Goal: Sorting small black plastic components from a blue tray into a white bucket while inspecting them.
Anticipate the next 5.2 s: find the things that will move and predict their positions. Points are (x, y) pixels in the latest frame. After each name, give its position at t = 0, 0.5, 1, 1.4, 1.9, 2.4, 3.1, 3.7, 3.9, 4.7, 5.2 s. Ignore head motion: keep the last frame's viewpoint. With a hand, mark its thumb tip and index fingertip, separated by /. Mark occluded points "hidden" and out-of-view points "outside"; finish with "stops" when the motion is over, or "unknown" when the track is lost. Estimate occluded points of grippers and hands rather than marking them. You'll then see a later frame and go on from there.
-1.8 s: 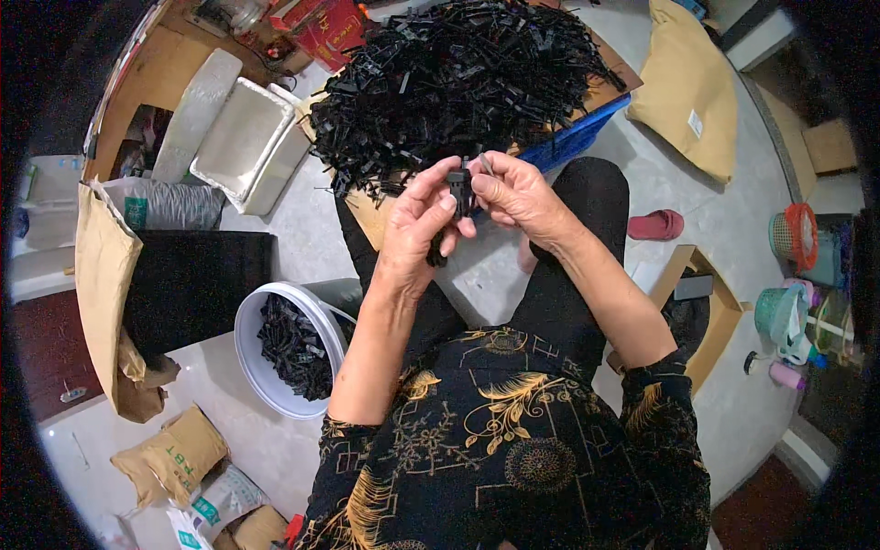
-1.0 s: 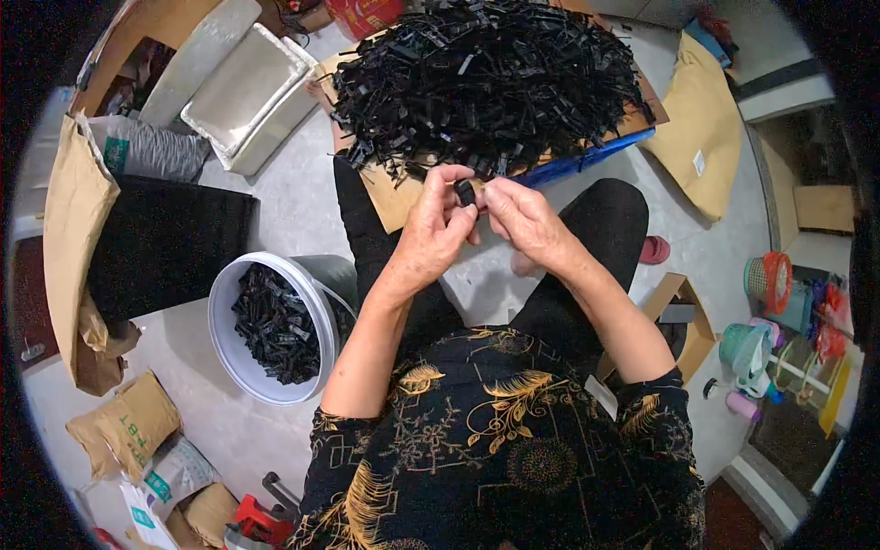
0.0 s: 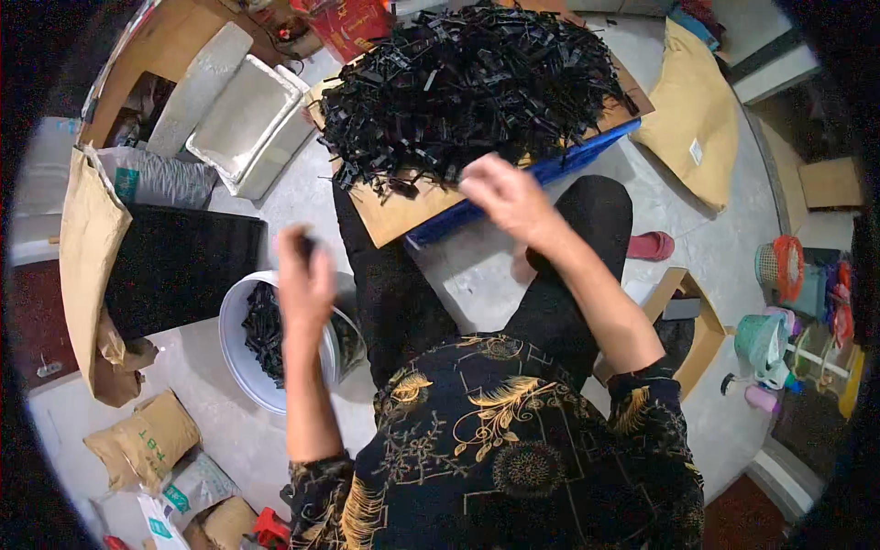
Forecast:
small metal blade tool: (494, 120) (508, 92) (485, 48) (463, 108) (470, 160) (479, 185) (467, 180) (456, 175) (452, 176) (499, 195) hidden
small black plastic component: hidden hidden hidden (447, 127) (451, 178) (469, 180) (461, 183) (388, 187) (406, 197) (477, 212) (464, 206)
left hand: (322, 251)/(308, 231) (260, 331)/(248, 316) (288, 289)/(281, 276) (441, 172)/(407, 133) (465, 199)/(454, 158) (470, 199)/(469, 165) (457, 197)/(461, 165) (377, 189)/(377, 166) (395, 203)/(398, 175) (488, 232)/(489, 195) (477, 219)/(471, 195)
right hand: (472, 184)/(472, 176) (495, 100)/(507, 90) (470, 63)/(483, 71) (440, 122)/(454, 132) (451, 175)/(461, 173) (488, 182)/(470, 169) (465, 183)/(451, 172) (441, 189)/(434, 185) (436, 192)/(431, 191) (485, 212)/(488, 221) (480, 209)/(479, 219)

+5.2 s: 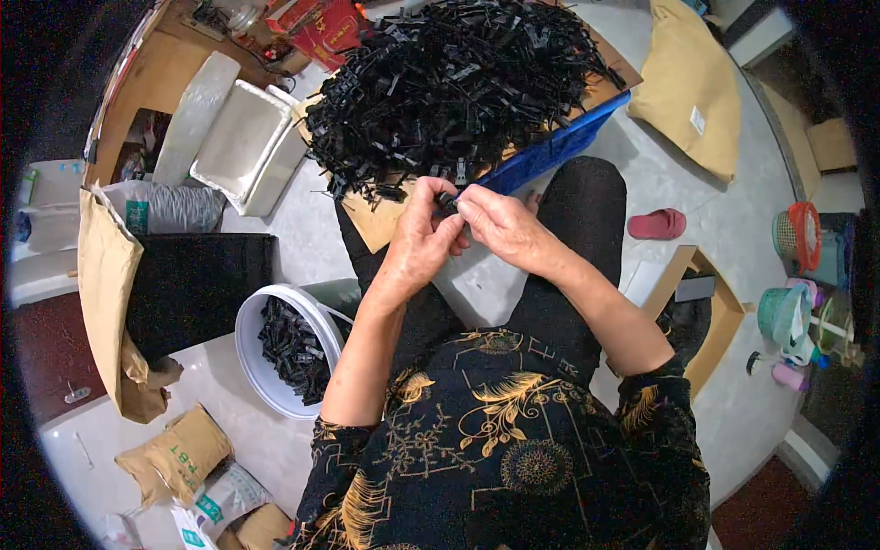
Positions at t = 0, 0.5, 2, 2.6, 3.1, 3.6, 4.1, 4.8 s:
small metal blade tool: hidden hidden (493, 116) (454, 175) (453, 174) (453, 173) (452, 171) (478, 173)
small black plastic component: (447, 203) (411, 199) hidden hidden hidden hidden hidden (420, 243)
small black plastic component: hidden hidden (467, 154) (441, 180) (417, 186) (407, 184) (411, 173) (435, 196)
left hand: (462, 215)/(454, 192) (421, 210)/(410, 188) (453, 172)/(409, 135) (450, 197)/(435, 162) (426, 202)/(415, 169) (408, 202)/(399, 169) (418, 186)/(405, 154) (428, 193)/(431, 170)
right hand: (462, 205)/(465, 214) (421, 199)/(423, 206) (477, 130)/(476, 123) (460, 168)/(452, 168) (426, 191)/(419, 183) (413, 191)/(403, 182) (452, 179)/(444, 172) (463, 193)/(465, 196)

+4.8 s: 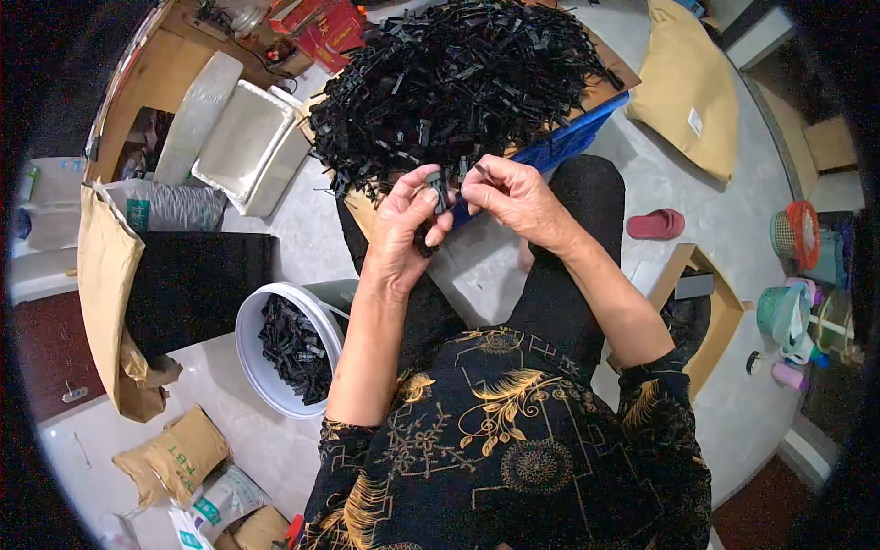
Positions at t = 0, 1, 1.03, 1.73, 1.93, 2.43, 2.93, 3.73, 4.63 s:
small metal blade tool: (481, 170) hidden hidden hidden hidden hidden (408, 136) (447, 154) hidden
small black plastic component: (439, 192) (407, 219) (406, 219) (367, 233) (344, 242) hidden hidden hidden hidden
small black plastic component: hidden hidden hidden hidden hidden hidden hidden (421, 165) (399, 197)
left hand: (432, 189)/(434, 167) (425, 229)/(414, 206) (423, 230)/(411, 208) (379, 236)/(363, 224) (343, 250)/(330, 235) (282, 297)/(268, 280) (407, 215)/(403, 198) (438, 188)/(421, 151) (409, 210)/(399, 182)
right hand: (466, 190)/(468, 192) (420, 214)/(428, 229) (418, 217)/(428, 231) (380, 232)/(384, 231) (379, 229)/(382, 225) (446, 147)/(446, 125) (428, 141)/(430, 141) (431, 176)/(429, 173) (406, 198)/(402, 187)

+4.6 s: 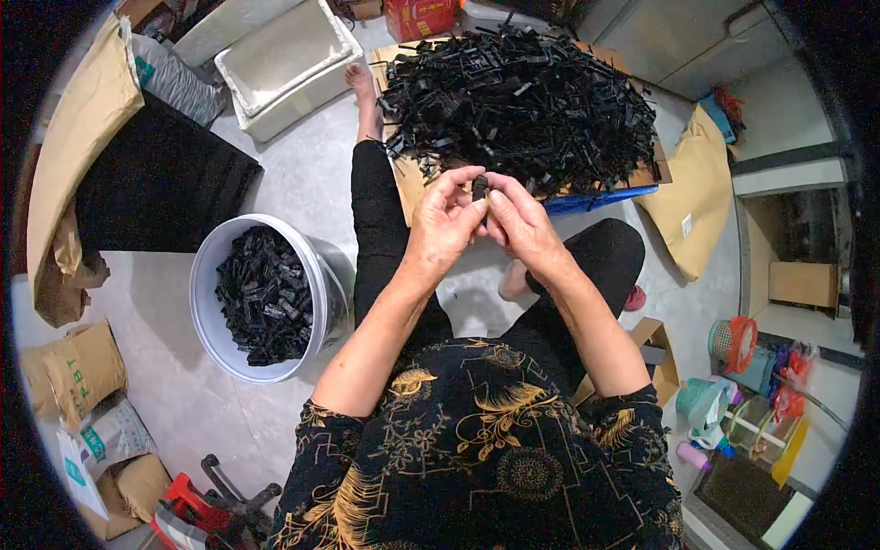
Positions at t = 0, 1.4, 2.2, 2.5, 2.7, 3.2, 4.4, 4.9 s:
small metal blade tool: hidden (561, 194) hidden hidden hidden hidden (576, 120) (570, 158)
small black plastic component: (480, 187) (522, 202) (479, 203) (461, 201) (466, 198) (479, 199) (469, 268) (477, 231)
left hand: (487, 204)/(484, 173) (523, 205)/(520, 177) (486, 216)/(487, 193) (470, 216)/(468, 195) (468, 210)/(469, 185) (487, 210)/(486, 192) (470, 236)/(475, 233) (490, 174)/(498, 171)
right hand: (495, 192)/(481, 179) (550, 198)/(538, 195) (497, 203)/(485, 216) (477, 206)/(469, 214) (477, 203)/(469, 194) (497, 205)/(491, 204) (575, 127)/(578, 129) (558, 162)/(560, 173)

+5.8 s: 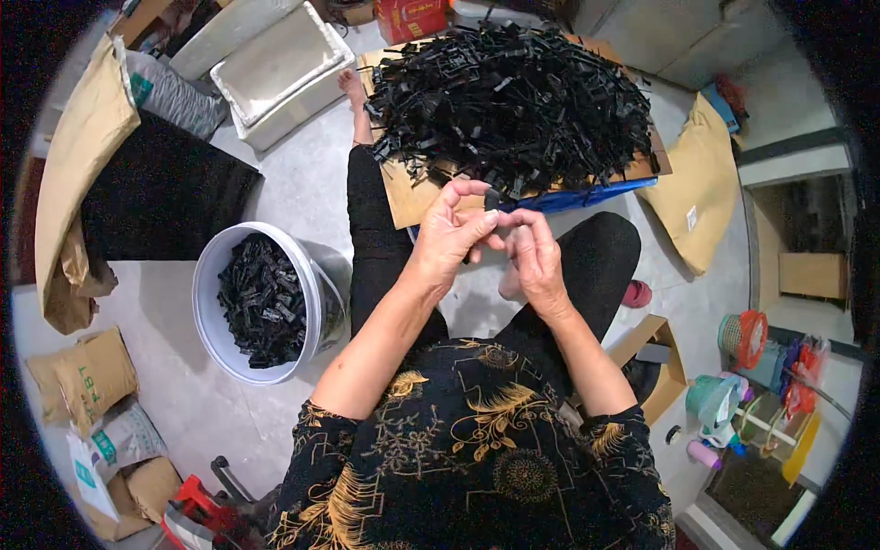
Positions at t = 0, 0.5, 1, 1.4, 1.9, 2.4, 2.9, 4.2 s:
small metal blade tool: hidden hidden hidden hidden (510, 197) (535, 210) (514, 220) hidden
small black plastic component: (467, 254) hidden hidden hidden (424, 250) (473, 270) hidden hidden
small black plastic component: (492, 201) (509, 212) (509, 204) (477, 197) (445, 197) (506, 228) (496, 221) (424, 209)
left hand: (495, 212)/(489, 191) (510, 224)/(513, 198) (499, 217)/(512, 190) (475, 213)/(479, 184) (440, 196)/(440, 175) (505, 227)/(510, 204) (503, 241)/(504, 209) (437, 225)/(431, 195)
right hand: (519, 227)/(510, 220) (520, 219)/(508, 201) (512, 209)/(501, 192) (487, 211)/(481, 199) (491, 208)/(490, 204) (520, 216)/(515, 219) (518, 221)/(504, 234) (441, 214)/(439, 222)

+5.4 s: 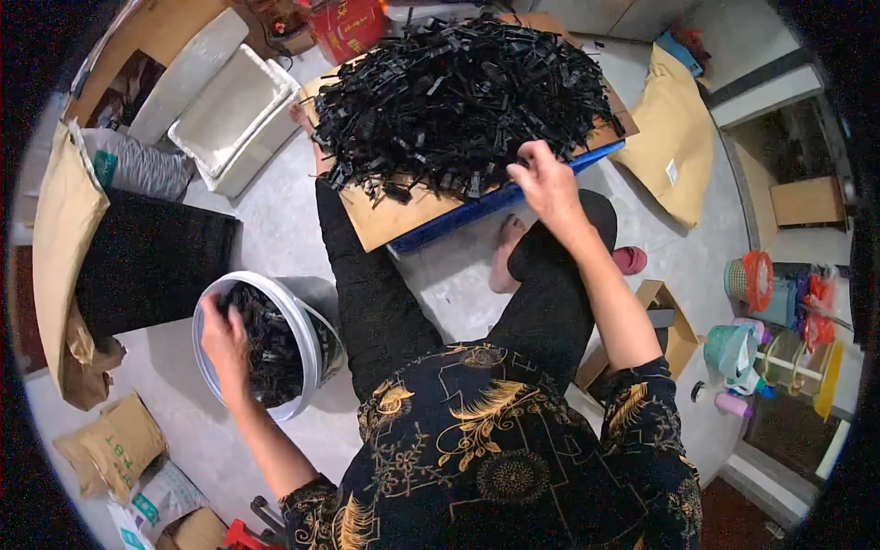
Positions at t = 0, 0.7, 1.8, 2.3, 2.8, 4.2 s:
small metal blade tool: hidden (540, 115) (493, 95) (454, 207) hidden hidden
small black plastic component: hidden hidden hidden (395, 207) (423, 218) (443, 231)
left hand: (231, 306)/(219, 289) (277, 288)/(265, 269) (373, 229)/(366, 201) (386, 217)/(390, 187) (427, 222)/(421, 202) (448, 240)/(438, 222)
right hand: (512, 168)/(524, 157) (529, 119)/(534, 126) (486, 107)/(487, 113) (438, 222)/(442, 228) (460, 241)/(461, 245) (456, 229)/(449, 227)

